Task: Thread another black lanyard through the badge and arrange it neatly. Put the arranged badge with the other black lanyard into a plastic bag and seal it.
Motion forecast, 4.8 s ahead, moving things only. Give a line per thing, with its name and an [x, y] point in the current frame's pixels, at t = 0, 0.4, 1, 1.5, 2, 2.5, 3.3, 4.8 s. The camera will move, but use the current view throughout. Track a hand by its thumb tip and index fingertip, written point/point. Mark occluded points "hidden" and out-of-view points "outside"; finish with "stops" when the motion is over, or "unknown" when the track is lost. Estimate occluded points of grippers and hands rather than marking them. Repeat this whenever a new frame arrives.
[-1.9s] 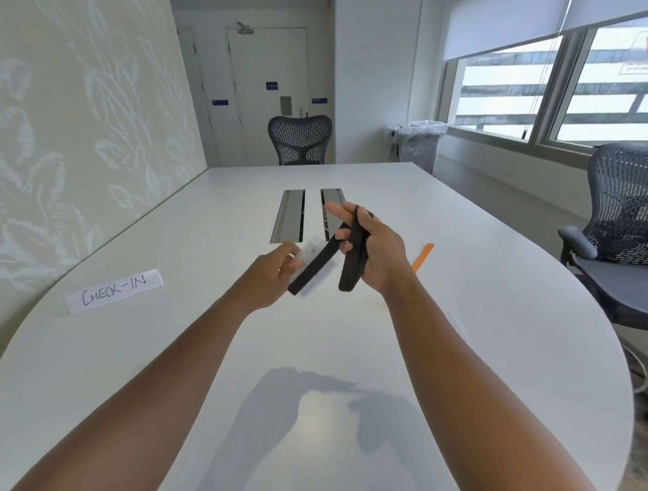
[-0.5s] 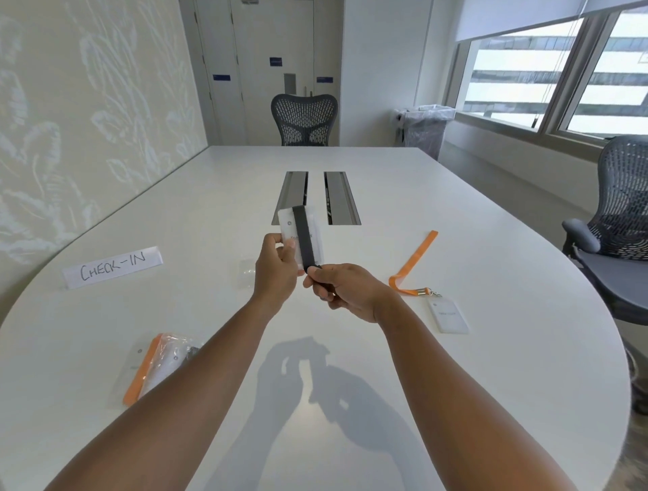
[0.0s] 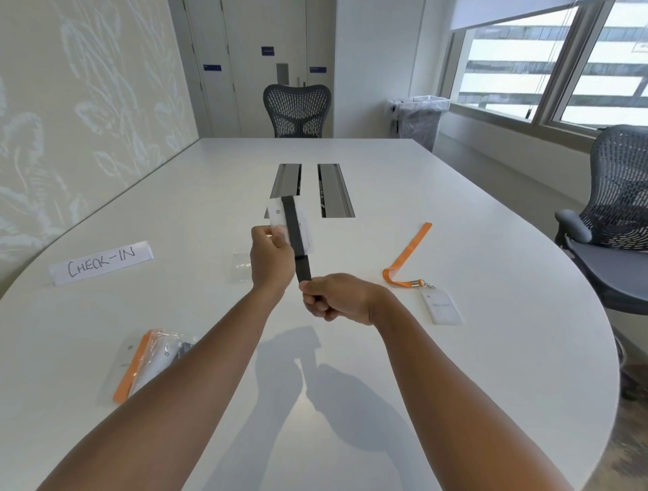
badge with black lanyard: [292, 227] [333, 257] [371, 308] [377, 311] [382, 312] [383, 319] stops
clear plastic bag: [242, 266] [242, 266] [242, 266] [242, 266] [242, 266] [242, 266] [254, 258] [312, 274]
left hand: [275, 227]/[276, 234] [320, 251]/[314, 259] [361, 308]/[350, 286] [368, 315]/[361, 309] [350, 300]/[345, 293] [270, 263]/[268, 261] [242, 270]/[240, 270] [274, 284]/[262, 278]
right hand: [304, 287]/[316, 301] [338, 244]/[332, 261] [369, 300]/[371, 304] [382, 311]/[381, 298] [374, 297]/[391, 292] [297, 271]/[306, 264] [255, 291]/[261, 285] [323, 286]/[329, 282]

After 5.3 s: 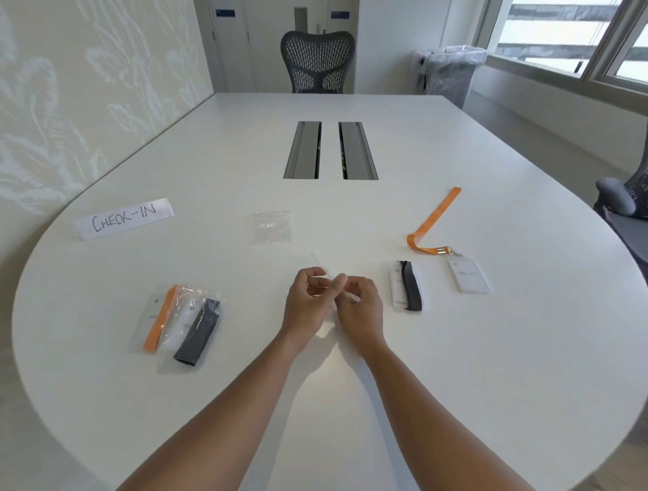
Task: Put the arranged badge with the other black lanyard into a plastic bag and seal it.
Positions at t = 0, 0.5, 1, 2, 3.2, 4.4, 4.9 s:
badge with black lanyard: [407, 285] [407, 285] [407, 285] [407, 285] [407, 285] [397, 293] [391, 297]
clear plastic bag: [326, 277] [327, 274] [329, 279] [319, 274] [353, 286] [346, 298] [346, 298]
left hand: [342, 277]/[327, 275] [326, 288]/[331, 282] [341, 294]/[343, 299] [340, 296]/[335, 293] [358, 314]/[355, 248] [358, 313]/[349, 269] [358, 316]/[348, 272]
right hand: [339, 288]/[340, 285] [332, 297]/[335, 291] [334, 291]/[337, 290] [347, 290]/[354, 285] [340, 291]/[344, 256] [397, 281]/[405, 270] [391, 282]/[400, 283]

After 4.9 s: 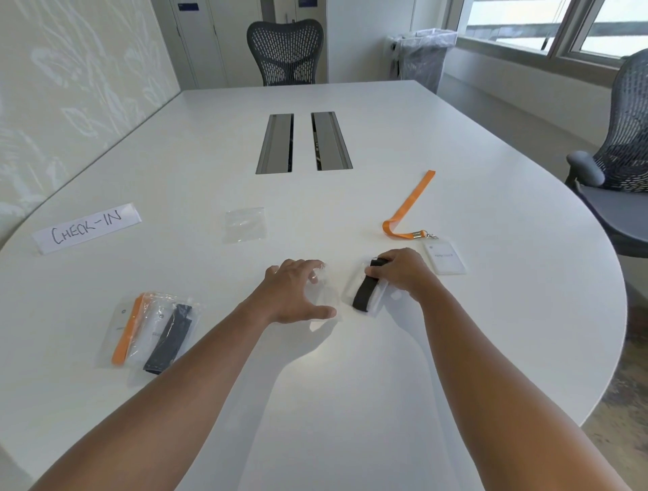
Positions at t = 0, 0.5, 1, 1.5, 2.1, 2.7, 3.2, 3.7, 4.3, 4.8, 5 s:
badge with black lanyard: [369, 285] [350, 259] [346, 251] [331, 256] [320, 262] [320, 252] [323, 248] [325, 256] [327, 266] stops
clear plastic bag: [322, 291] [317, 284] [316, 278] [322, 268] [320, 263] [320, 252] [323, 248] [325, 256] [328, 266] stops
left hand: [334, 308]/[323, 264] [334, 297]/[315, 256] [334, 289]/[314, 250] [346, 279]/[319, 237] [314, 223]/[318, 225] [302, 212]/[306, 213] [296, 223]/[299, 227] [297, 237]/[300, 240] [305, 243]/[307, 243] [319, 245]/[319, 243] [316, 244]/[314, 246]
right hand: [367, 271]/[377, 271] [365, 240]/[370, 244] [365, 229]/[371, 236] [345, 238]/[350, 241] [331, 235]/[339, 232] [337, 215]/[338, 208] [348, 232]/[347, 228] [352, 236]/[348, 239] [344, 241]/[346, 240] [345, 243]/[345, 235] [337, 243]/[332, 239]

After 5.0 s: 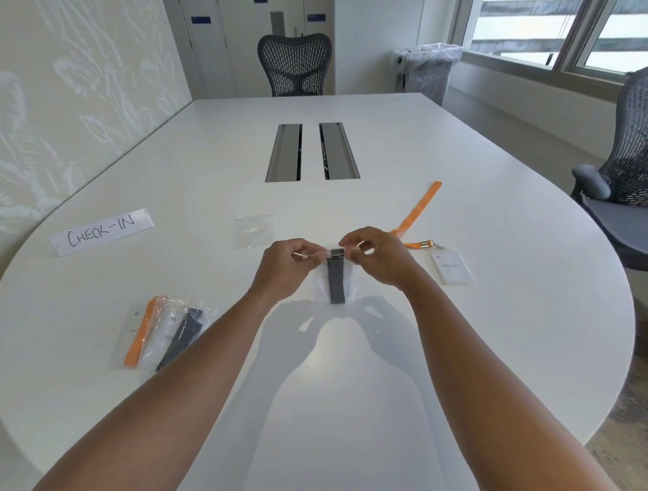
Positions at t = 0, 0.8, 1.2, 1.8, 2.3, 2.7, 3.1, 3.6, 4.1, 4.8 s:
badge with black lanyard: [335, 275] [335, 277] [332, 277] [335, 278] [332, 277] [330, 272] [330, 265] [327, 271] [296, 286] [245, 305]
clear plastic bag: [335, 275] [335, 278] [332, 277] [335, 278] [332, 277] [330, 272] [330, 265] [327, 272] [295, 286] [244, 305]
left hand: [326, 252]/[324, 253] [324, 254]/[325, 252] [322, 254]/[320, 255] [311, 255]/[309, 260] [305, 252]/[308, 259] [312, 242]/[314, 246] [307, 237]/[300, 270] [305, 224]/[315, 247] [279, 244]/[282, 258] [227, 262]/[230, 277]
right hand: [347, 251]/[342, 247] [345, 256]/[326, 252] [356, 249]/[345, 242] [356, 252]/[348, 238] [356, 253]/[350, 240] [344, 251]/[350, 243] [353, 241]/[361, 234] [346, 246]/[352, 239] [315, 263]/[319, 256] [273, 285]/[272, 279]

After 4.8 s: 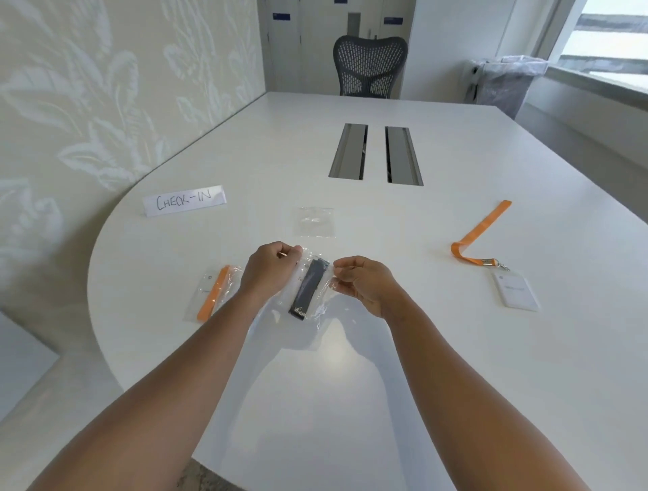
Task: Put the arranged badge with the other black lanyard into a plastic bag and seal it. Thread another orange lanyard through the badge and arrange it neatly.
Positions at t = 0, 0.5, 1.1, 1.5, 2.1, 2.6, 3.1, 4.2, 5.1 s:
badge with black lanyard: [309, 288] [270, 307] [281, 302] stops
clear plastic bag: [309, 288] [271, 307] [284, 301] stops
badge with orange lanyard: [515, 290] [515, 290] [515, 290] [515, 290] [516, 286] [492, 293] [477, 276] [408, 194] [417, 190]
left hand: [298, 245]/[297, 260] [256, 266]/[254, 274] [308, 257]/[309, 258] [399, 263]/[397, 266] [483, 292]/[478, 278] [487, 294]/[480, 285] [462, 277]/[441, 268] [395, 190]/[393, 188] [404, 180]/[400, 178]
right hand: [334, 274]/[335, 269] [304, 288]/[299, 285] [345, 272]/[344, 274] [419, 264]/[424, 259] [505, 296]/[522, 293] [505, 303]/[518, 290] [469, 294]/[474, 292] [420, 255]/[417, 274] [423, 231]/[409, 237]

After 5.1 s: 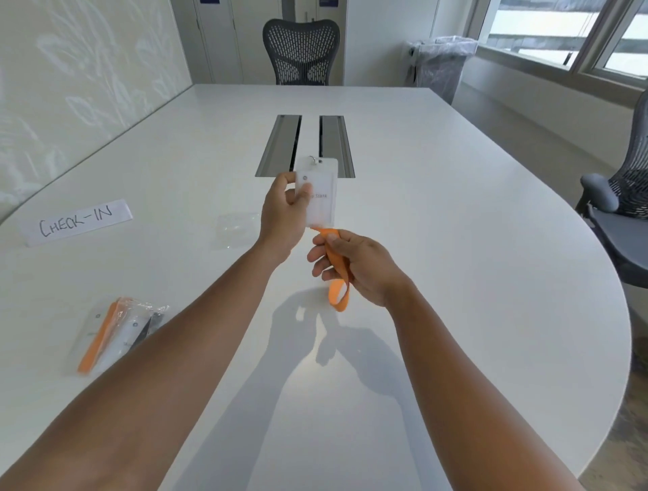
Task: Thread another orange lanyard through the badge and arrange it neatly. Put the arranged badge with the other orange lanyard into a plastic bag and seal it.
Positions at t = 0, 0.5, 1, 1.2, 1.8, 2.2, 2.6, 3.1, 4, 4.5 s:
badge with orange lanyard: [317, 192] [328, 242] [323, 252] [316, 230] [296, 212] [311, 237] [336, 260] [398, 272] [414, 279] [417, 283]
left hand: [305, 182]/[304, 179] [322, 230]/[330, 229] [317, 233]/[331, 231] [307, 219]/[318, 209] [286, 198]/[285, 198] [306, 224]/[305, 218] [333, 247]/[335, 244] [394, 277]/[390, 267] [409, 287]/[395, 268] [346, 247]/[348, 239]
right hand: [329, 237]/[314, 246] [383, 184]/[368, 182] [359, 224]/[340, 228] [338, 243]/[324, 244] [311, 255]/[302, 261] [324, 230]/[317, 241] [336, 245]/[339, 245] [406, 264]/[402, 250] [420, 278]/[417, 261] [369, 245]/[369, 241]

